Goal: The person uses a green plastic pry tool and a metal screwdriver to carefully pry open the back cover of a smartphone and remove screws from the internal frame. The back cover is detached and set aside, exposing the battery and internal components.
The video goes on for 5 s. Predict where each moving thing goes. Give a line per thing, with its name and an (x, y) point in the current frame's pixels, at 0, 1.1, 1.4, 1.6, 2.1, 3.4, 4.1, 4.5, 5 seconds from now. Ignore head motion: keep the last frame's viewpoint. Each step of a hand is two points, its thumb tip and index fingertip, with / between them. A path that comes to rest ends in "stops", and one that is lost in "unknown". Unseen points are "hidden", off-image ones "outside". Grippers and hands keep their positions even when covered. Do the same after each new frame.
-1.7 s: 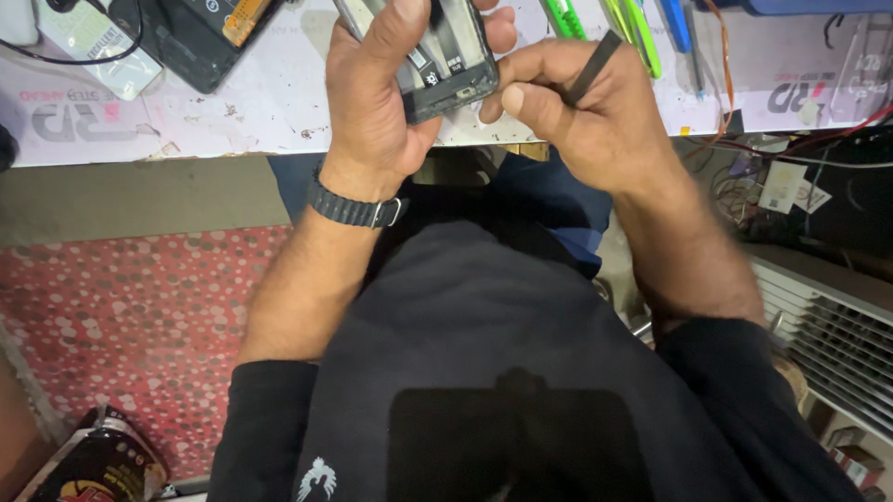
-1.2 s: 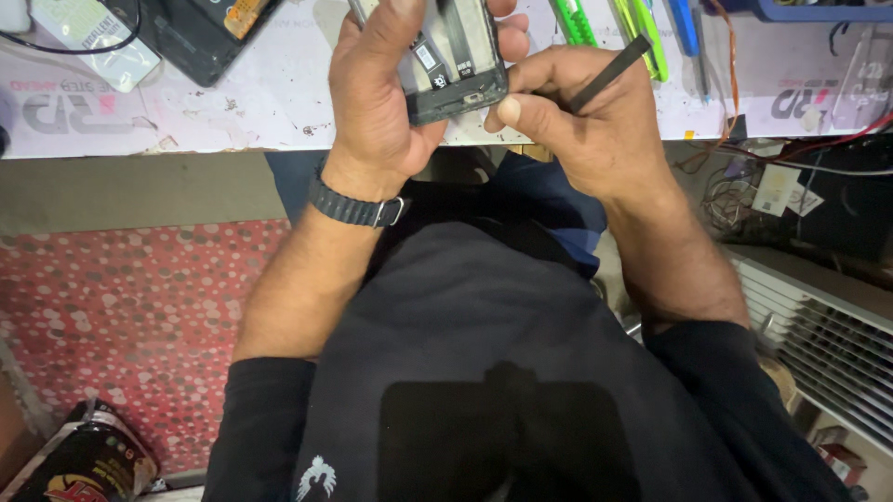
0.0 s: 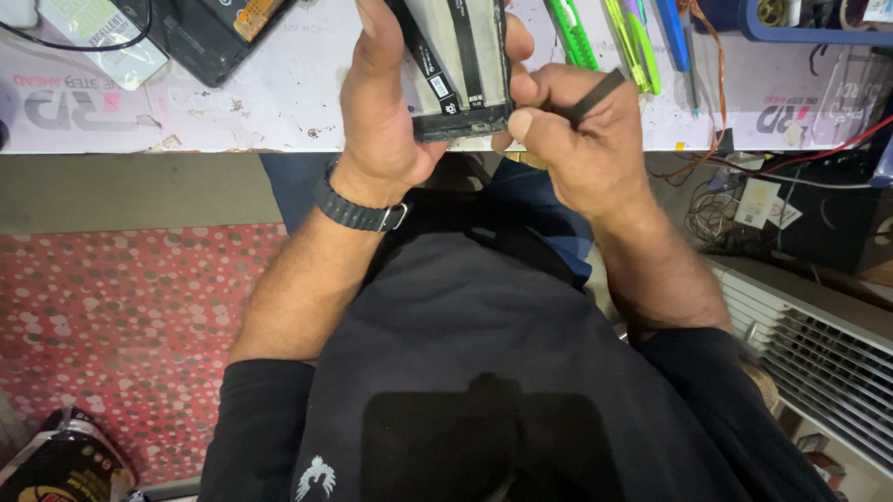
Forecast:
opened black smartphone: (449, 49) (456, 46) (462, 50) (459, 50) (457, 57) (414, 73) (439, 77) (447, 87) (436, 95)
black metal tweezers: (575, 112) (574, 107) (580, 118) (580, 118) (579, 120) (509, 92) (509, 92) hidden hidden
green utility knife: (568, 25) (568, 25) (568, 25) (568, 25) (568, 25) hidden (697, 90) (648, 192) (601, 132)
left hand: (357, 21)/(496, 35) outside/(496, 19) outside/(505, 20) outside/(507, 17) outside/(504, 32) (394, 41)/(448, 34) (377, 38)/(480, 45) (363, 69)/(483, 64) (359, 63)/(477, 70)
right hand: (520, 116)/(510, 116) (525, 127)/(523, 127) (524, 142)/(516, 135) (522, 142)/(516, 133) (529, 126)/(525, 145) unknown

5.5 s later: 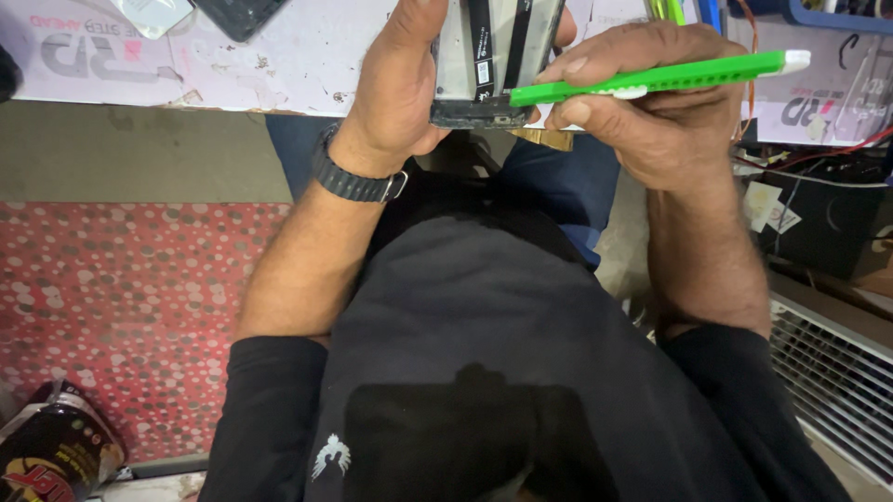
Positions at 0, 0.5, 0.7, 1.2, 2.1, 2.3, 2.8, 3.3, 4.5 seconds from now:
opened black smartphone: (495, 35) (501, 39) (501, 42) (514, 41) (514, 36) (509, 44) (504, 53) (510, 53) (523, 50)
green utility knife: (653, 79) (650, 55) (635, 47) (667, 91) (653, 65) (652, 60) (633, 63) (622, 60) (692, 89)
left hand: outside/(536, 17) (431, 6)/(537, 41) (437, 7)/(527, 28) (435, 13)/outside (445, 8)/outside (448, 7)/(506, 10) (454, 19)/(500, 14) (458, 26)/(508, 14) outside/(550, 29)
right hand: (570, 96)/(581, 65) (571, 92)/(574, 66) (570, 80)/(566, 58) (580, 107)/(588, 81) (572, 90)/(576, 60) (572, 92)/(572, 64) (567, 83)/(568, 68) (574, 72)/(573, 69) (614, 101)/(624, 79)

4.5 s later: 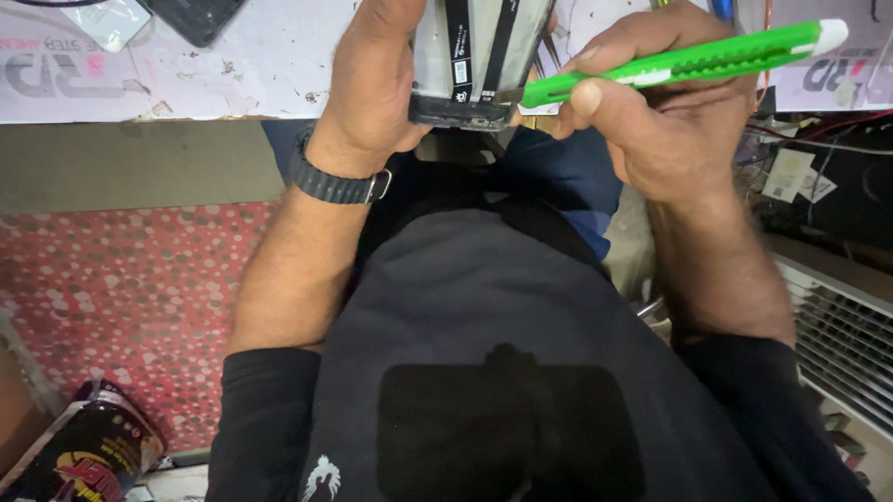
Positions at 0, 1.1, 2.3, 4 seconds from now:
opened black smartphone: (480, 35) (480, 49) (485, 48) (501, 67)
green utility knife: (675, 66) (623, 43) (618, 50) (593, 62)
left hand: outside/(512, 8) (463, 25)/(485, 24) (462, 21)/(473, 11) (502, 21)/(467, 27)
right hand: (589, 84)/(598, 59) (581, 65)/(572, 60) (600, 54)/(614, 109) (576, 56)/(568, 63)

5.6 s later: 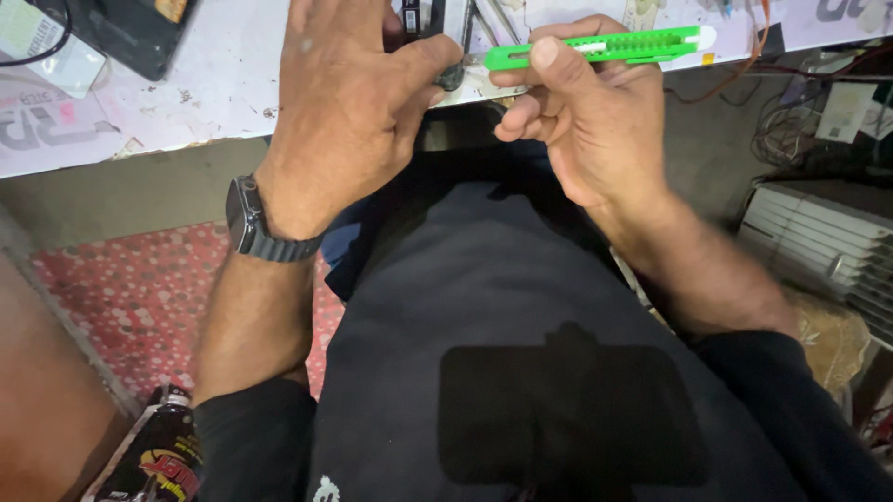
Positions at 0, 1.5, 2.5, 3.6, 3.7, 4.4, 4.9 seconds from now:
opened black smartphone: (430, 17) (427, 18) outside outside outside outside outside
green utility knife: (593, 49) (502, 32) hidden (485, 43) (492, 43) outside outside
left hand: (430, 90)/(448, 58) (429, 92)/(442, 60) (409, 64)/(418, 33) (427, 74)/(438, 26) (434, 78)/(439, 36) (456, 66)/(434, 31) (432, 31)/outside
right hand: (554, 43)/(543, 41) (466, 19)/(474, 4) unknown

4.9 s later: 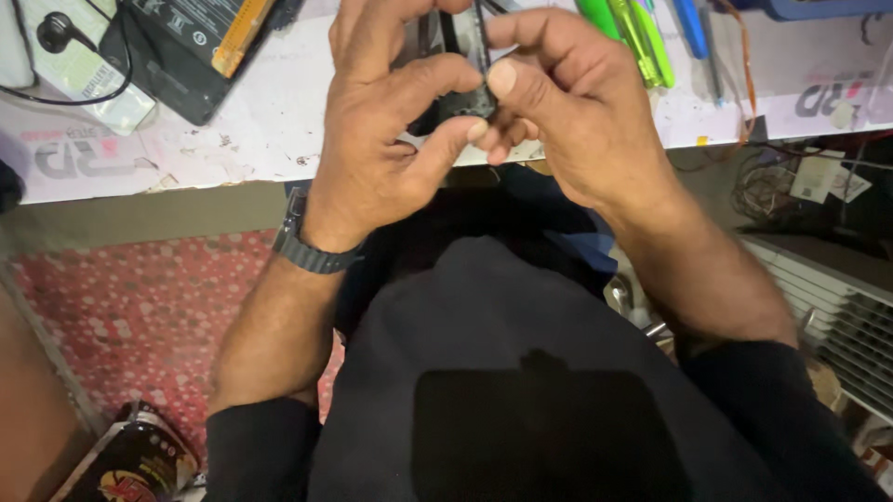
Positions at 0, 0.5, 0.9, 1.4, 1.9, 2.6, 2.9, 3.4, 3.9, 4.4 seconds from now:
opened black smartphone: (446, 42) (439, 57) (487, 129) (474, 158) (451, 128) (449, 94) (450, 115) (442, 109) (440, 117) (463, 88)
left hand: (487, 128)/(467, 86) (493, 126)/(461, 90) (545, 185)/(527, 150) (542, 182)/(537, 165) (519, 191)/(513, 133) (513, 178)/(511, 133) (477, 176)/(506, 133) (464, 172)/(499, 136) (466, 182)/(501, 137) (485, 187)/(485, 143)
right hand: (509, 68)/(488, 60) (518, 91)/(477, 65) (555, 91)/(498, 111) (546, 87)/(469, 132) (531, 78)/(443, 80) (525, 79)/(440, 56) (537, 66)/(450, 72) (537, 59)/(468, 110) (529, 72)/(483, 90) (516, 90)/(453, 53)

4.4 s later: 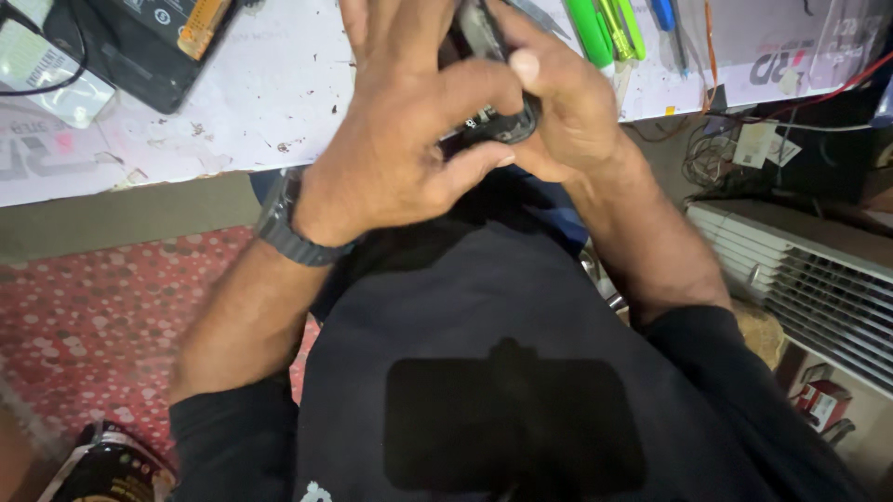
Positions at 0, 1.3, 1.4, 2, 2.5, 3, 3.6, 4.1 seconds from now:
opened black smartphone: (472, 59) outside (622, 2) (605, 48) (550, 69) (544, 67) (542, 68) (568, 55)
left hand: (495, 156)/(498, 111) (480, 61)/outside (474, 65)/outside (454, 44)/outside (440, 40)/outside (439, 38)/outside (437, 40)/outside (439, 15)/outside
right hand: (524, 59)/(457, 25) (567, 61)/outside (567, 72)/outside (581, 82)/outside (538, 105)/outside (542, 112)/outside (553, 114)/outside (583, 100)/outside

